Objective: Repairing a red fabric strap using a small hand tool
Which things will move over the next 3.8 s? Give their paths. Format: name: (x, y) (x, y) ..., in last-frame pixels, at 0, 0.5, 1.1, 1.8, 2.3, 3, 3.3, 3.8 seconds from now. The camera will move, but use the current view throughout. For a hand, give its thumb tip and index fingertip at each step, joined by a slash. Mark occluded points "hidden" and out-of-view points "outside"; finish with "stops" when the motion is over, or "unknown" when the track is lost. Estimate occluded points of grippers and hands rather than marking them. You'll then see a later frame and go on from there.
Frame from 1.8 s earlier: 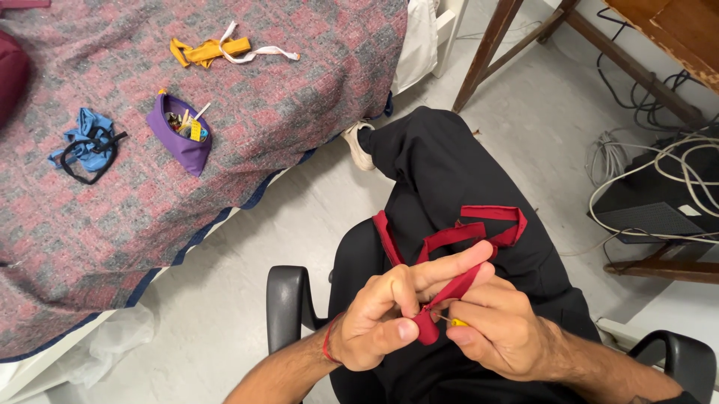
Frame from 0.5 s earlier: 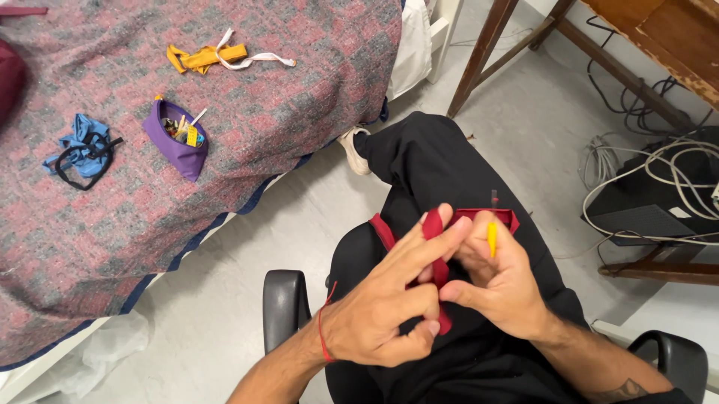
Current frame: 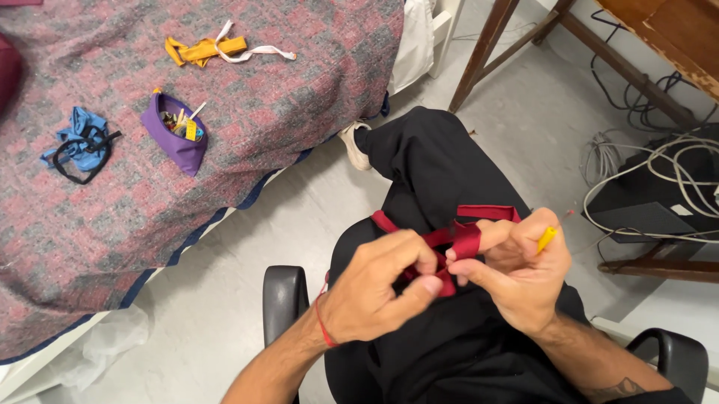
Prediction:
red fabric strap: (464, 240) (466, 257) (458, 257) (455, 254) (453, 254) (444, 280) (445, 280) (447, 288)
yellow-handled seam ripper: (546, 238) (570, 204) (477, 322) (470, 316) (464, 311) stops
left hand: (439, 278)/(425, 278) (454, 286)/(454, 284) (428, 302)/(430, 301) (426, 302)/(428, 301) (431, 309)/(436, 306) (412, 298)/(417, 306) (412, 299)/(418, 305) (419, 310)/(425, 312)
right hand: (456, 268)/(524, 252) (490, 233)/(542, 229) (482, 326)/(476, 323) (473, 320)/(474, 316) (463, 319)/(461, 306) (467, 313)/(470, 309) (464, 313)/(468, 310) (466, 318)/(454, 306)

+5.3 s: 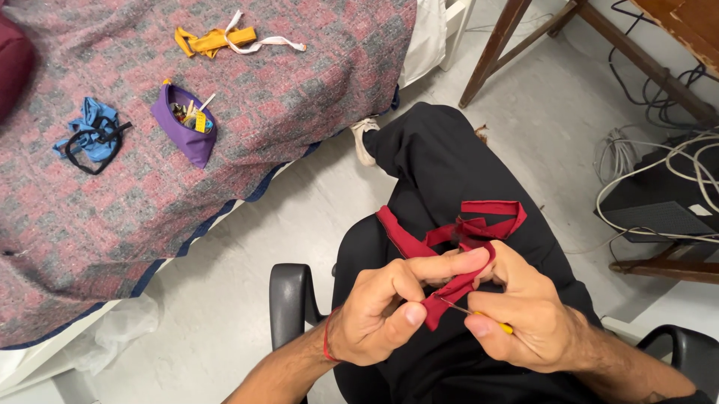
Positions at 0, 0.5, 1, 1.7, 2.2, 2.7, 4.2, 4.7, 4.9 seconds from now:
yellow-handled seam ripper: (483, 318) (476, 314) (468, 309) (484, 319) (483, 319) (468, 313) (481, 321) stops
left hand: (415, 306)/(418, 315) (423, 314)/(423, 323) (428, 325)/(419, 329) (412, 311)/(412, 318) (424, 325)/(423, 331) (430, 338)/(419, 341) (412, 334)/(405, 336) (423, 340)/(417, 343) (429, 346)/(420, 349)
right hand: (476, 321)/(478, 319) (470, 320)/(459, 309) (476, 321)/(460, 316) (473, 320)/(468, 317) (472, 323)/(461, 316) (474, 323)/(451, 320) (475, 326)/(471, 325) (470, 326)/(477, 328) (468, 326)/(481, 333)

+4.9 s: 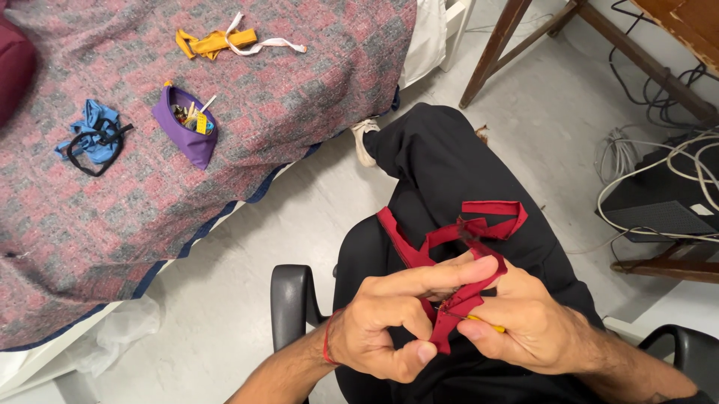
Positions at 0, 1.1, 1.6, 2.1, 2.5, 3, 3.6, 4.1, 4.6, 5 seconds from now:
red fabric strap: (465, 296) (458, 290) (458, 286) (458, 290) (457, 291) (458, 291) (465, 295) (452, 284) (469, 274) (442, 264)
yellow-handled seam ripper: (477, 320) (485, 323) (485, 321) (485, 323) (493, 325) (489, 324) (479, 321) (484, 301) (526, 268) (540, 237)
left hand: (430, 346)/(421, 349) (419, 341)/(411, 343) (415, 341)/(409, 345) (423, 348)/(416, 350) (415, 347)/(409, 350) (421, 346)/(414, 350) (442, 352)/(431, 353) (423, 342)/(412, 345) (438, 309)/(421, 319) (434, 272)/(421, 261)
right hand: (469, 327)/(482, 333) (478, 329)/(477, 328) (477, 324)/(485, 328) (476, 329)/(475, 329) (482, 328)/(493, 329) (481, 329)/(493, 329) (469, 326)/(492, 333) (486, 310)/(487, 319) (452, 296)/(518, 287) (460, 271)/(530, 258)

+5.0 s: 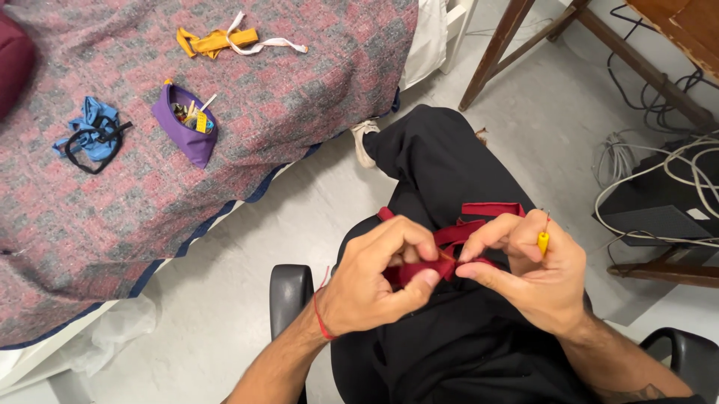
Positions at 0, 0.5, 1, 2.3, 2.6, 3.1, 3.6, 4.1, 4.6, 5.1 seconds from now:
red fabric strap: (445, 265) (452, 249) (459, 232) (446, 238) (443, 246) (444, 241) (444, 252) (447, 250) (456, 253) (461, 256)
yellow-handled seam ripper: (543, 239) (552, 210) (524, 232) (465, 292) (470, 279) (531, 239) (538, 228) (535, 211) (487, 318) (486, 315)
left hand: (437, 273)/(424, 262) (441, 264)/(442, 257) (434, 260)/(438, 265) (444, 292)/(442, 283) (455, 299)/(455, 290) (444, 272)/(447, 270) (452, 281)/(449, 272) (461, 317)/(462, 311) (441, 303)/(446, 298) (445, 305)/(448, 303)
right hand: (463, 272)/(533, 260) (481, 246)/(538, 235) (524, 243)/(517, 261) (478, 300)/(463, 309) (476, 288)/(466, 302) (463, 273)/(523, 263) (474, 278)/(533, 255) (473, 268)/(536, 239) (491, 321)/(486, 324) (486, 320)/(490, 323)

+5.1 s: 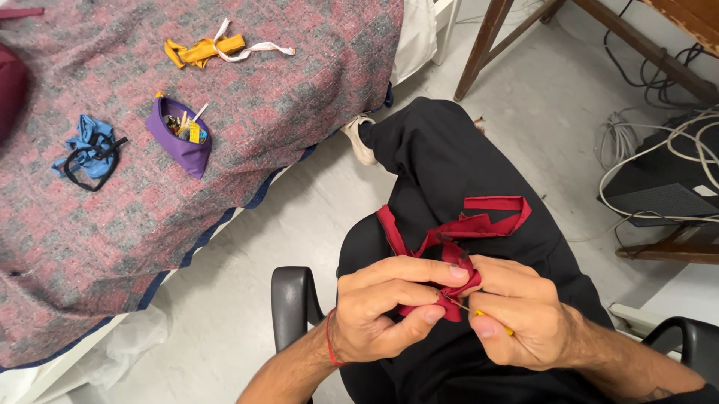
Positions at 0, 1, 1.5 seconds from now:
red fabric strap: (453, 256) (465, 270) (466, 275)
left hand: (437, 308)/(441, 305) (415, 298)/(419, 305) (422, 307)/(422, 313)

